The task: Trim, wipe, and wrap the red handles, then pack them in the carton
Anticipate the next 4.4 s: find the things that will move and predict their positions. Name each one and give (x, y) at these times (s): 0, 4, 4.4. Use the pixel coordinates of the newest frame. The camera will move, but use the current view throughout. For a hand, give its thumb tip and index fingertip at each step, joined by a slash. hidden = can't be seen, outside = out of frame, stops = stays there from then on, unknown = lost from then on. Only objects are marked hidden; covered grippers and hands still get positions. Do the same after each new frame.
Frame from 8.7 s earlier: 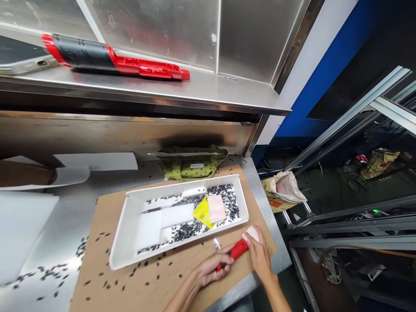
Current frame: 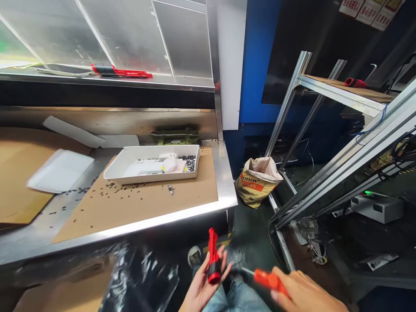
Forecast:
white foam sleeve: (120, 140) (85, 133) (77, 130)
left hand: (214, 256)/(217, 251) (120, 145)/(118, 146) (114, 140)/(116, 144)

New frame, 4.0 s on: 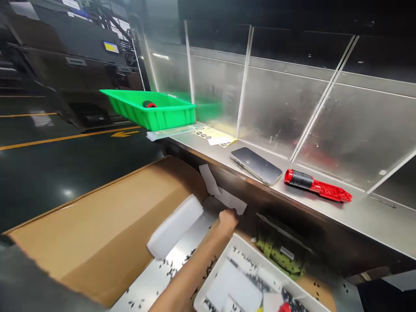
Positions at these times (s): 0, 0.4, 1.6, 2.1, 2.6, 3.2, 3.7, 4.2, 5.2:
red handle with black grip: hidden hidden (260, 261) hidden hidden outside outside outside hidden
white foam sleeve: (231, 201) (227, 197) outside (255, 305) (272, 311) outside outside outside hidden
left hand: (243, 214)/(240, 211) (242, 205)/(239, 209) unknown

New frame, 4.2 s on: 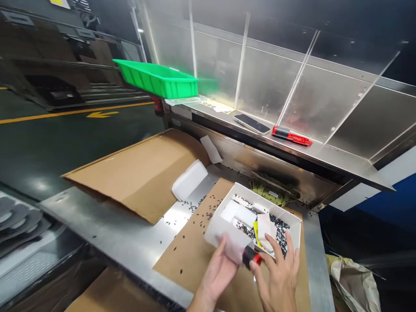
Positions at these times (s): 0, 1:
red handle with black grip: (239, 249) outside
white foam sleeve: (228, 238) outside
left hand: (229, 235)/(239, 230) outside
right hand: (256, 260)/(255, 258) outside

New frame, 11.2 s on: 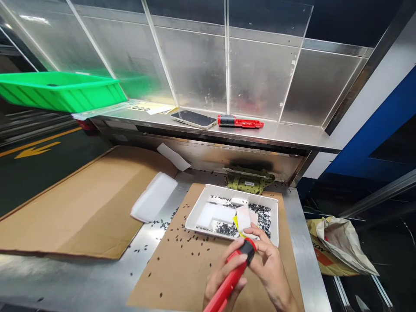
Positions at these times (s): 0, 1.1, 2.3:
red handle with black grip: (231, 277) (225, 248) (223, 246)
left hand: (242, 276)/(241, 258) (223, 246)/(233, 232) (218, 245)/(229, 237)
right hand: (243, 255)/(237, 251) (236, 268)/(231, 250) (236, 270)/(229, 266)

